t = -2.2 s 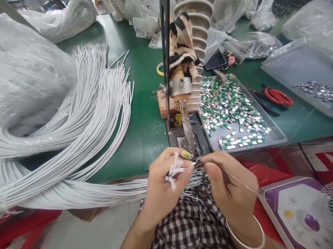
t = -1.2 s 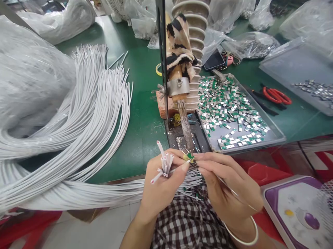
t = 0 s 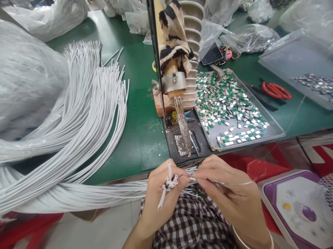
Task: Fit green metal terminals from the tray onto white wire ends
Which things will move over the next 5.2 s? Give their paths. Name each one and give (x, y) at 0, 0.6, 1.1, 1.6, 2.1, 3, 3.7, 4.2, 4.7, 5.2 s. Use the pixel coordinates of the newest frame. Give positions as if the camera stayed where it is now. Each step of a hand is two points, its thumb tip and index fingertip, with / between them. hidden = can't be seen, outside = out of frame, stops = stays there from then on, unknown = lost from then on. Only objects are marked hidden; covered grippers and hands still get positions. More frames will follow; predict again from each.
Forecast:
small bunch of white wires: (170, 183) (174, 176) (173, 171) (171, 171) (168, 168) (165, 166) (173, 171) (167, 164) (162, 163) (171, 168)
thin solder wire: (234, 183) (237, 171) (239, 163) (235, 176) (239, 183) (238, 185) (233, 162) (237, 181) (233, 186) (238, 167)
green metal terminal: hidden hidden (199, 154) (193, 158) (193, 155) (193, 153) (197, 158) (191, 155) (188, 152) (191, 157)
left hand: (186, 174)/(189, 184) (191, 172)/(196, 172) (184, 163)/(191, 170) (182, 164)/(191, 173) (179, 161)/(189, 170) (179, 159)/(188, 168) (187, 165)/(192, 170) (182, 158)/(184, 169) (181, 158)/(185, 167) (185, 164)/(187, 174)
right hand: (198, 177)/(193, 182) (213, 121)/(212, 126) (205, 151)/(200, 152) (199, 159)/(195, 161) (204, 164)/(199, 159) (202, 164)/(196, 159) (205, 155)/(197, 161) (206, 163)/(201, 160) (201, 163)/(194, 158) (217, 160)/(208, 155)

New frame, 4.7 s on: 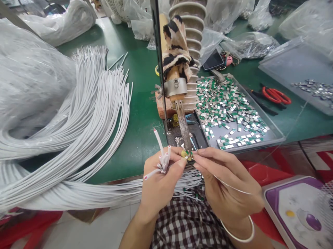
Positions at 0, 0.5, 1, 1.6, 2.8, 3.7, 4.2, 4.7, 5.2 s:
small bunch of white wires: (163, 163) (171, 169) (183, 191) (179, 186) (169, 180) (170, 173) (167, 165) (165, 170) (166, 167)
thin solder wire: (232, 187) (237, 169) (246, 191) (238, 183) hidden (229, 182) (239, 184) (236, 188) (233, 187)
green metal terminal: hidden hidden hidden hidden (209, 154) (193, 163) (192, 157) (192, 160) (192, 156)
left hand: (181, 159)/(185, 168) (185, 165)/(187, 175) (194, 183)/(198, 190) (188, 175)/(189, 191) (189, 176)/(192, 177) (181, 167)/(192, 176) (180, 160)/(188, 172) (179, 163)/(189, 174) (178, 160)/(188, 172)
right hand: (201, 165)/(194, 160) (217, 163)/(208, 157) (204, 182)/(203, 184) (202, 178)/(195, 181) (211, 146)/(208, 148) (197, 165)/(194, 164) (203, 164)/(200, 158) (199, 171)/(199, 163) (201, 163)/(196, 160)

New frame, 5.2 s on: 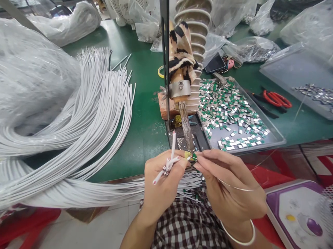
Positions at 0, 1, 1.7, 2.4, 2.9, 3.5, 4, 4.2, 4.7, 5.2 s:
small bunch of white wires: (168, 166) (169, 167) (169, 168) (171, 167) (166, 162) (173, 170) (187, 195) (186, 195) (178, 186) (174, 182)
thin solder wire: (234, 187) (232, 174) (231, 177) (234, 177) (234, 182) (249, 184) (252, 190) (255, 192) (235, 183) (228, 178)
green metal terminal: (194, 156) (194, 158) (194, 159) (191, 159) (188, 152) (193, 163) hidden hidden hidden hidden
left hand: (180, 160)/(190, 172) (181, 160)/(194, 170) (181, 161)/(191, 169) (184, 164)/(190, 176) (183, 159)/(188, 169) (187, 168)/(190, 178) (193, 187)/(198, 197) (191, 184)/(194, 197) (191, 178)/(192, 188) (185, 171)/(188, 189)
right hand: (203, 163)/(198, 160) (197, 161)/(197, 160) (198, 164)/(197, 161) (207, 165)/(203, 154) (200, 166)/(198, 160) (221, 170)/(215, 160) (209, 185)/(212, 186) (210, 186)/(213, 187) (200, 178)/(198, 186) (196, 174)/(191, 179)

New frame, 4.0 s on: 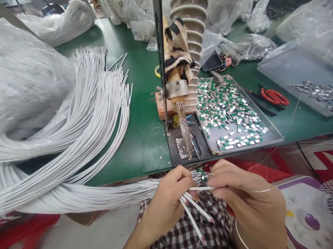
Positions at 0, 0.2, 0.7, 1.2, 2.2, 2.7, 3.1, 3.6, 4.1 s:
small bunch of white wires: (186, 197) (186, 197) (177, 188) (174, 184) (175, 183) (171, 178) (170, 174) (168, 174) (167, 167)
thin solder wire: (252, 191) (255, 193) (235, 184) (227, 178) (226, 165) (229, 169) (231, 172) (230, 178) (235, 178)
green metal terminal: hidden hidden hidden hidden hidden (213, 134) (193, 160) (192, 160) (193, 156)
left hand: (193, 188)/(198, 198) (191, 185)/(193, 198) (190, 180)/(192, 189) (184, 173)/(188, 191) (189, 172)/(191, 184) (186, 169)/(191, 171) (183, 163)/(191, 172) (182, 165)/(190, 175) (181, 161)/(190, 170)
right hand: (209, 186)/(212, 188) (209, 188)/(212, 189) (200, 179)/(198, 187) (195, 175)/(190, 181) (202, 167)/(203, 181) (212, 135)/(213, 139) (196, 164)/(196, 165) (202, 164)/(195, 163) (203, 163)/(198, 162)

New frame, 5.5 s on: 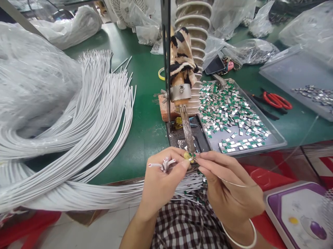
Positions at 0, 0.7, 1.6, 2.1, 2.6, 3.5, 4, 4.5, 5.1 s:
small bunch of white wires: (166, 164) (177, 176) (173, 188) (175, 184) (178, 182) (174, 174) (175, 175) (172, 174) (167, 174)
thin solder wire: (235, 184) (234, 173) (231, 180) hidden hidden (234, 173) (235, 175) (245, 176) (237, 184)
green metal terminal: (192, 156) (199, 165) hidden hidden hidden hidden hidden hidden hidden
green metal terminal: hidden hidden hidden hidden (214, 143) (197, 161) (197, 163) (197, 163) (195, 160)
left hand: (185, 160)/(188, 171) (194, 172)/(196, 183) (193, 183)/(195, 187) (193, 180)/(198, 183) (194, 177)/(199, 180) (187, 166)/(191, 175) (188, 168)/(193, 177) (186, 164)/(191, 175) (185, 165)/(191, 174)
right hand: (202, 166)/(198, 161) (205, 163)/(200, 162) (200, 182)/(193, 191) (219, 138)/(224, 144) (219, 141)/(222, 145) (202, 162)/(199, 161) (201, 164)/(202, 162) (216, 164)/(208, 158) (201, 169)/(198, 166)

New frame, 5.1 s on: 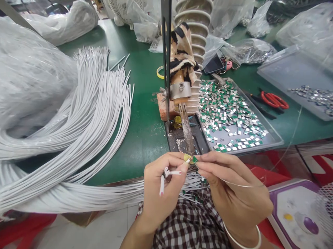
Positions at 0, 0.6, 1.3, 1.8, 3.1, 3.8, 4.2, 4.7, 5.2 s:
small bunch of white wires: (166, 174) (174, 174) (166, 168) (165, 170) (178, 193) (174, 186) (172, 179) (172, 178) (168, 174)
thin solder wire: (237, 184) (228, 171) (236, 180) (231, 178) (238, 186) (237, 174) (236, 168) (236, 173) (239, 182)
left hand: (184, 164)/(190, 174) (191, 169)/(195, 179) (185, 163)/(188, 172) (186, 165)/(188, 173) (192, 179)/(195, 194) (192, 175)/(196, 175) (188, 166)/(195, 176) (189, 168)/(195, 177) (186, 162)/(190, 173)
right hand: (201, 169)/(197, 166) (200, 162)/(194, 166) (202, 165)/(200, 164) (201, 170)/(199, 169) (204, 180)/(201, 185) (216, 134)/(216, 139) (201, 161)/(198, 163) (201, 162)/(198, 165) (206, 167)/(203, 164)

